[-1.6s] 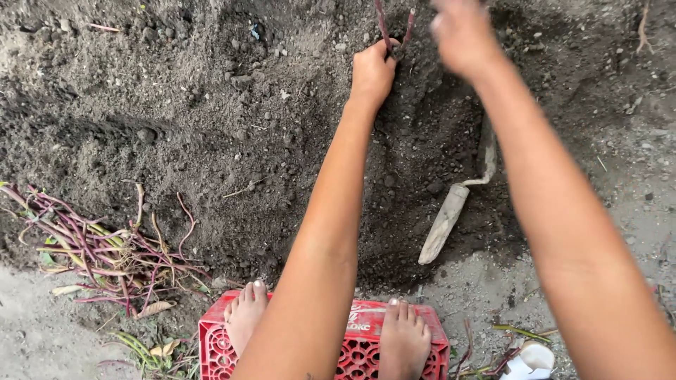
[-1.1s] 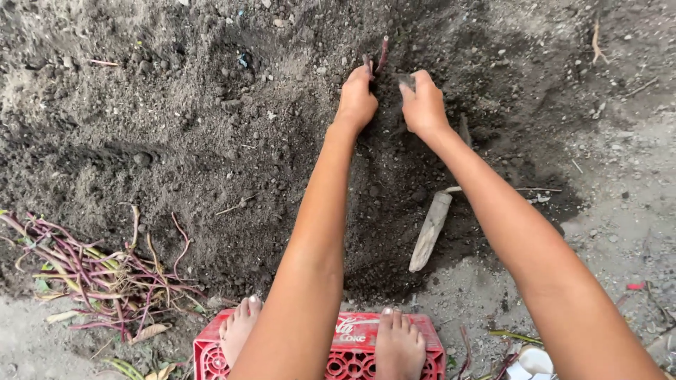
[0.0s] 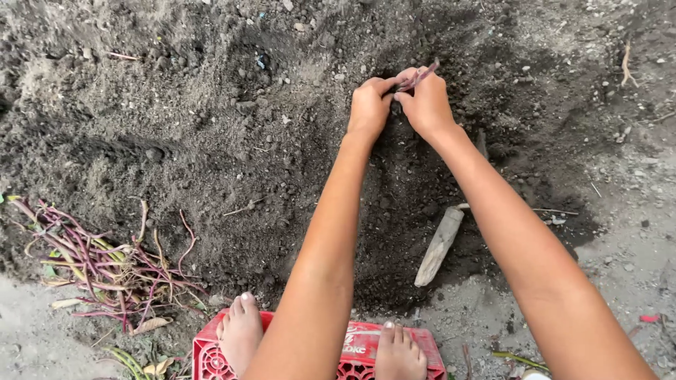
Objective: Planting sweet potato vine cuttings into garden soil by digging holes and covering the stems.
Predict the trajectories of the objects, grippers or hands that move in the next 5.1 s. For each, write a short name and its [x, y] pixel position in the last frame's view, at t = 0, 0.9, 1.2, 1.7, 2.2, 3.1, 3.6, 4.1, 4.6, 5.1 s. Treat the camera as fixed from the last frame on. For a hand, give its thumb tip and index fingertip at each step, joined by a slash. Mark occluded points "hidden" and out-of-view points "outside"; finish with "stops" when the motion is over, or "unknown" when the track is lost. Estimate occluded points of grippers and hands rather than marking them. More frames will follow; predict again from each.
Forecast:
left hand: [391, 96]/[401, 80] [388, 95]/[401, 87] [391, 95]/[396, 84] [388, 97]/[395, 82] [385, 120]/[385, 108] [424, 137]/[428, 117] [375, 94]/[382, 67] [379, 81]/[385, 68] [398, 171]/[383, 128] [384, 116]/[386, 103]
right hand: [399, 94]/[396, 83] [401, 94]/[400, 89] [407, 92]/[404, 97] [417, 90]/[400, 88] [410, 136]/[426, 111] [434, 119]/[437, 112] [486, 82]/[477, 49] [471, 77]/[468, 68] [417, 168]/[422, 145] [410, 121]/[416, 102]

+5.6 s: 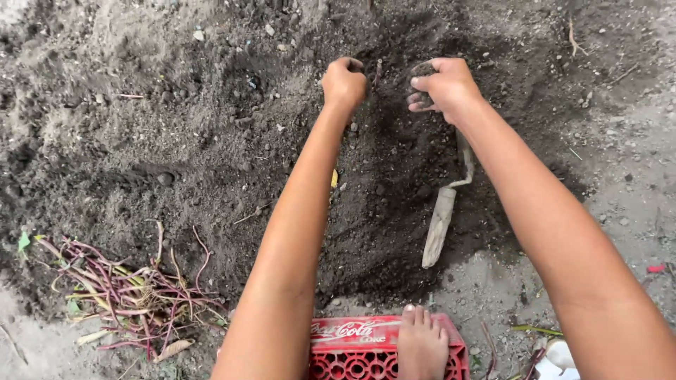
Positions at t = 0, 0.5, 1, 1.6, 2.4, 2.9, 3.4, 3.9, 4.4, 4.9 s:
left hand: [351, 86]/[365, 71] [368, 67]/[367, 89] [372, 102]/[369, 85] [371, 104]/[369, 93] [367, 164]/[355, 154] [380, 118]/[363, 101] [383, 163]/[369, 149] [340, 145]/[316, 102] [365, 147]/[350, 119] [386, 154]/[375, 147]
right hand: [413, 81]/[410, 80] [417, 90]/[410, 77] [390, 91]/[389, 71] [386, 96]/[385, 88] [381, 155]/[388, 154] [425, 105]/[417, 93] [372, 163]/[379, 158] [423, 114]/[443, 82] [404, 138]/[419, 112] [398, 144]/[404, 142]

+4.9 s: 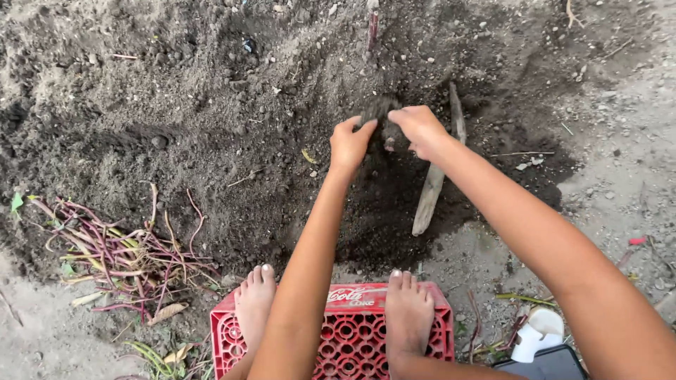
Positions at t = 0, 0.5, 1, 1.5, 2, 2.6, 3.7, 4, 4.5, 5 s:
curved purple vine cutting: hidden hidden hidden hidden hidden hidden hidden hidden [102, 247] [248, 182]
short reddish-brown vine cutting: hidden hidden hidden hidden hidden hidden hidden hidden [93, 218] [223, 173]
left hand: [375, 121]/[365, 115] [371, 140]/[376, 103] [356, 176]/[342, 150] [385, 131]/[388, 126] [347, 131]/[353, 133] [124, 175]/[133, 174] [164, 251]/[145, 216] [90, 234]/[109, 231] [47, 199]/[56, 190] [227, 147]/[231, 137]
right hand: [387, 112]/[394, 113] [393, 135]/[380, 106] [378, 176]/[359, 154] [398, 122]/[400, 121] [360, 134]/[363, 136] [130, 165]/[156, 153] [160, 254]/[167, 251] [169, 257]/[171, 242] [142, 185]/[142, 167] [243, 168]/[238, 171]

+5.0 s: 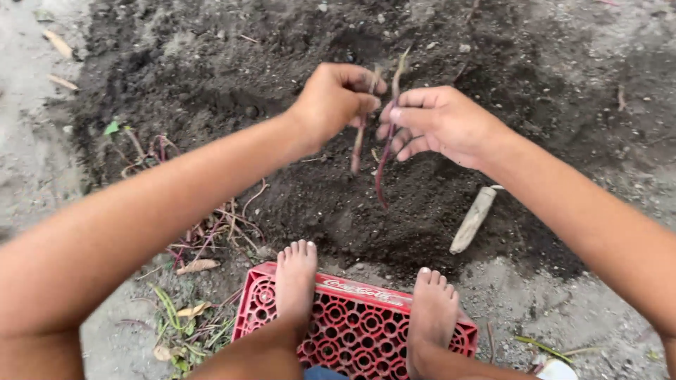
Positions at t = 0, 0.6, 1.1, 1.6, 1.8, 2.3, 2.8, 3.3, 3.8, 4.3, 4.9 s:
curved purple vine cutting: [389, 132] [209, 126] [214, 149] [203, 149] [200, 150] [244, 85] [389, 78] [528, 72] [520, 101] [498, 124] [565, 88]
short reddish-brown vine cutting: [362, 125] [255, 155] [206, 170] hidden hidden hidden hidden hidden hidden hidden hidden
thick green vine cutting: hidden hidden hidden [189, 166] [211, 169] [132, 128] [440, 27] [499, 87] [508, 131] [497, 143] [461, 151]
left hand: [374, 105]/[384, 96] [207, 55]/[213, 77] [193, 159]/[201, 168] [203, 189]/[205, 173] [221, 183]/[207, 180] [107, 104]/[113, 118] outside [504, 60]/[516, 38] [518, 105]/[521, 91] [493, 127]/[506, 120] [458, 158]/[461, 146]
right hand: [391, 119]/[383, 122] [205, 59]/[208, 72] [210, 159]/[207, 161] [227, 168]/[212, 171] [234, 172]/[225, 173] [298, 129]/[293, 129] [444, 86]/[423, 78] [508, 151]/[503, 148] [511, 171]/[502, 156] [510, 171]/[499, 159] [545, 131]/[534, 125]

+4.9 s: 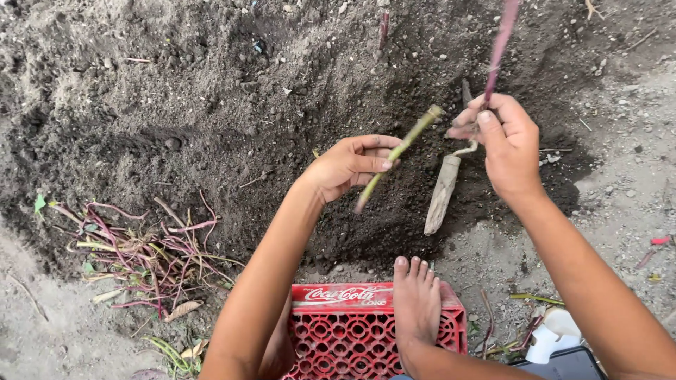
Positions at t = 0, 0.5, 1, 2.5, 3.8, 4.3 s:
curved purple vine cutting: [499, 53] [343, 103] [325, 131] [314, 150] [373, 108] [376, 136]
thick green vine cutting: [397, 154] [343, 129] [329, 151] [329, 151] [386, 114] [392, 140]
left hand: [392, 168]/[398, 145] [370, 145]/[368, 121] [361, 165]/[359, 151] [350, 156]/[348, 151] [387, 123]/[388, 122] [390, 140]/[392, 135]
right hand: [486, 112]/[472, 106] [390, 163]/[375, 155] [372, 181]/[363, 175] [386, 165]/[372, 122] [412, 160]/[429, 125] [394, 162]/[395, 157]

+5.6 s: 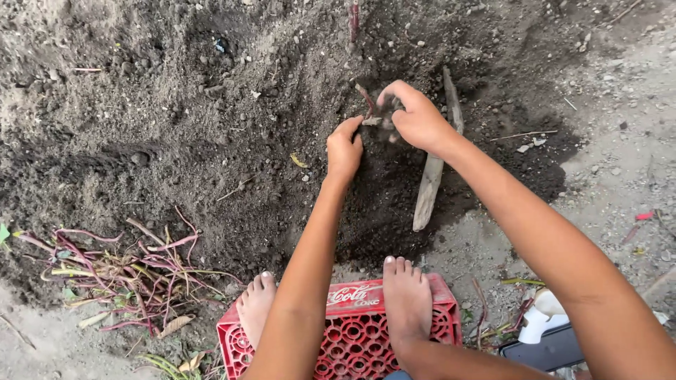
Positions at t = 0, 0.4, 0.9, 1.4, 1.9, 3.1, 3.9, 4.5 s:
left hand: [355, 134]/[362, 117] [358, 138]/[359, 116] [372, 150]/[351, 106] [355, 129]/[354, 100] [359, 139]/[361, 105] [364, 161]/[348, 135] [335, 122]/[337, 111] [350, 119]/[355, 79]
right hand: [399, 118]/[376, 107] [391, 144]/[400, 98] [372, 148]/[376, 107] [376, 134]/[372, 108] [379, 134]/[373, 97] [389, 141]/[393, 124] [406, 94]/[420, 101] [377, 112]/[381, 72]

